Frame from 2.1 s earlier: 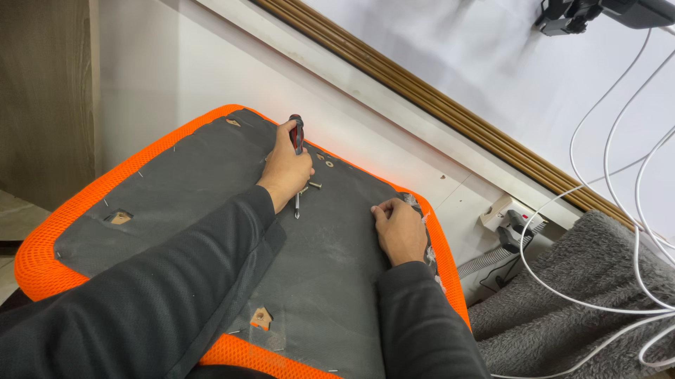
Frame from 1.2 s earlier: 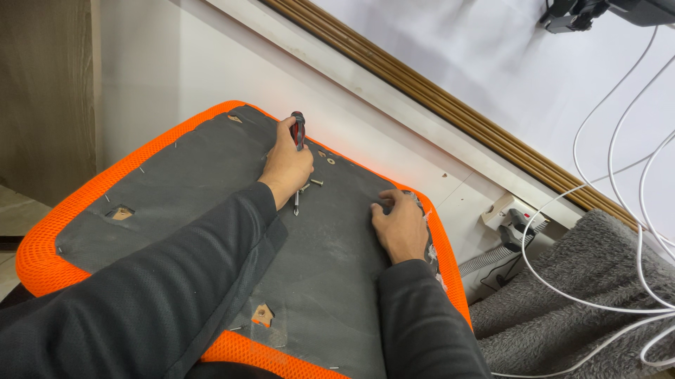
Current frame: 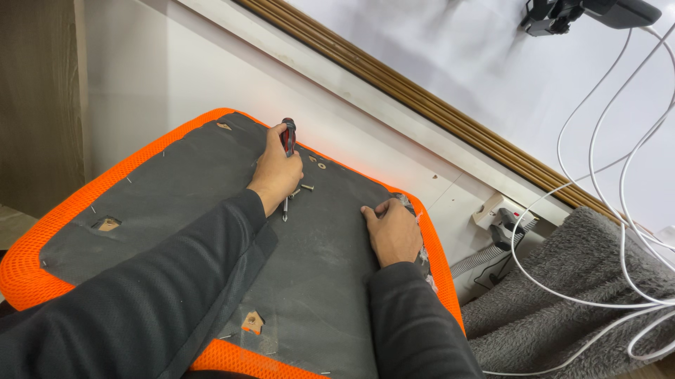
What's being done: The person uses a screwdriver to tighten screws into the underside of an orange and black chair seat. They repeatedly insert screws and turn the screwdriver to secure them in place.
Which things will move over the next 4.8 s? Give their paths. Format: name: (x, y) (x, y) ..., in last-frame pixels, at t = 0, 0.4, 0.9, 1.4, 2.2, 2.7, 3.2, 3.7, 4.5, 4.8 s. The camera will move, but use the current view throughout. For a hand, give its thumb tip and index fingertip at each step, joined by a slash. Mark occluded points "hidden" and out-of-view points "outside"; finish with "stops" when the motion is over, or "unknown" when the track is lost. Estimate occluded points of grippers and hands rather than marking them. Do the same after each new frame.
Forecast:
right hand: (365, 211)/(380, 216) (365, 212)/(377, 216) (368, 211)/(375, 215) (369, 209)/(370, 202) (370, 209)/(373, 200) (370, 210)/(382, 210) (370, 211)/(377, 214) (370, 209)/(375, 210) (371, 210)/(376, 212) (367, 210)/(380, 205)

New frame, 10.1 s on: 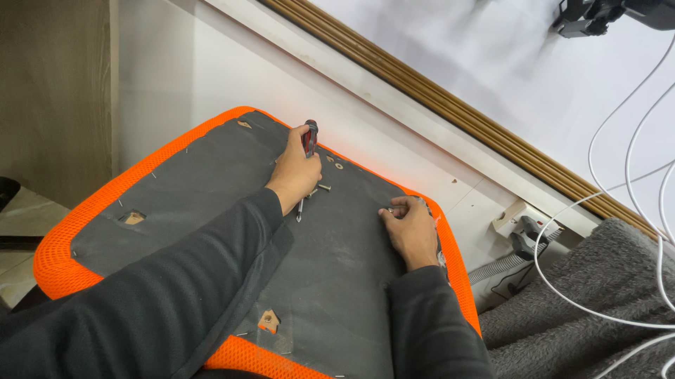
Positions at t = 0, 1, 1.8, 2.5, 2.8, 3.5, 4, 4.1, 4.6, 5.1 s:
left hand: (316, 156)/(307, 129) (315, 155)/(306, 128) (315, 156)/(306, 129) (315, 155)/(307, 129) (316, 155)/(307, 128) (317, 154)/(316, 128) (317, 155)/(313, 129) (316, 156)/(312, 129) (315, 156)/(311, 129) (317, 155)/(325, 140)

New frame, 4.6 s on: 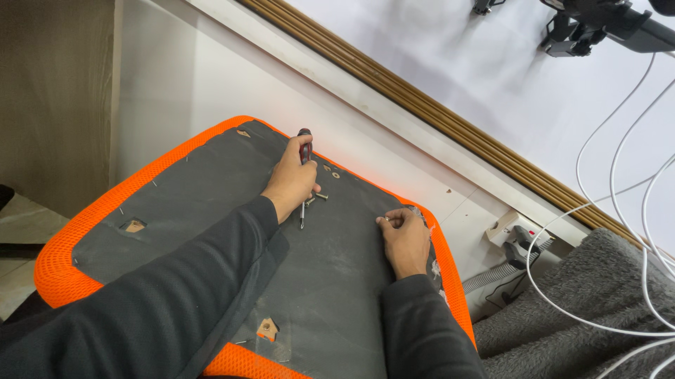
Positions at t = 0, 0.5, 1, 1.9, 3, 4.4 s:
left hand: (312, 165)/(308, 139) (314, 164)/(322, 150) (314, 164)/(320, 150) stops

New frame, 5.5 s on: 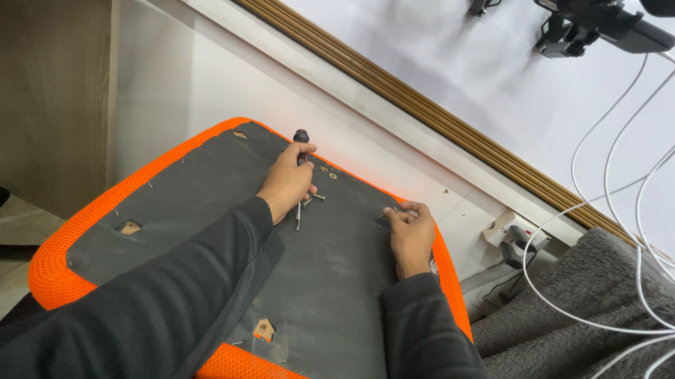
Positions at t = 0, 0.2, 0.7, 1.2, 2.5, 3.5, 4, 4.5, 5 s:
red and black screwdriver: (301, 169) (302, 161) (324, 170) (316, 168) (392, 220) (370, 193) (356, 170) (334, 151) (326, 142)
silver screw: (398, 213) (381, 203) hidden hidden hidden (300, 187) (307, 195) stops
left hand: (308, 165)/(314, 149) (314, 156)/(324, 149) (351, 162)/(352, 173) (325, 140)/(341, 158) (283, 138)/(279, 147) (298, 184)/(303, 184) (279, 171)/(284, 159) (266, 171)/(279, 157) (277, 171)/(282, 164)
right hand: (387, 212)/(401, 209) (381, 195)/(394, 197) (338, 167)/(345, 165) (338, 163)/(346, 160) (421, 199)/(394, 199) (392, 184)/(387, 189) (382, 166)/(373, 163) (349, 138)/(348, 134) (333, 127)/(336, 124)

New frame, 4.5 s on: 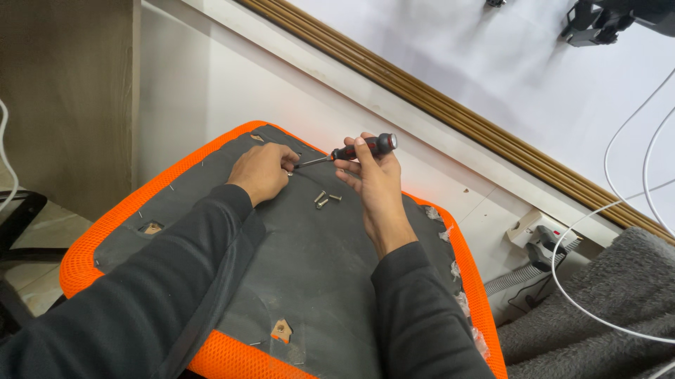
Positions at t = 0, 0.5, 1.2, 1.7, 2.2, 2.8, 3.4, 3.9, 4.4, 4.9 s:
red and black screwdriver: (347, 153) (339, 143) (336, 139) (334, 134) (333, 133) (329, 129) (329, 125) (327, 125) (325, 125) (331, 131)
left hand: (280, 173)/(293, 160) (291, 173)/(296, 166) (293, 172)/(296, 164) stops
right hand: (362, 138)/(362, 134) (345, 128)/(349, 125) (338, 121)/(342, 121) (334, 115)/(342, 114) (334, 118)/(359, 102) (337, 113)/(362, 83) (339, 100)/(359, 89) (336, 107)/(355, 88) (319, 114)/(354, 84) (347, 105)/(366, 97)

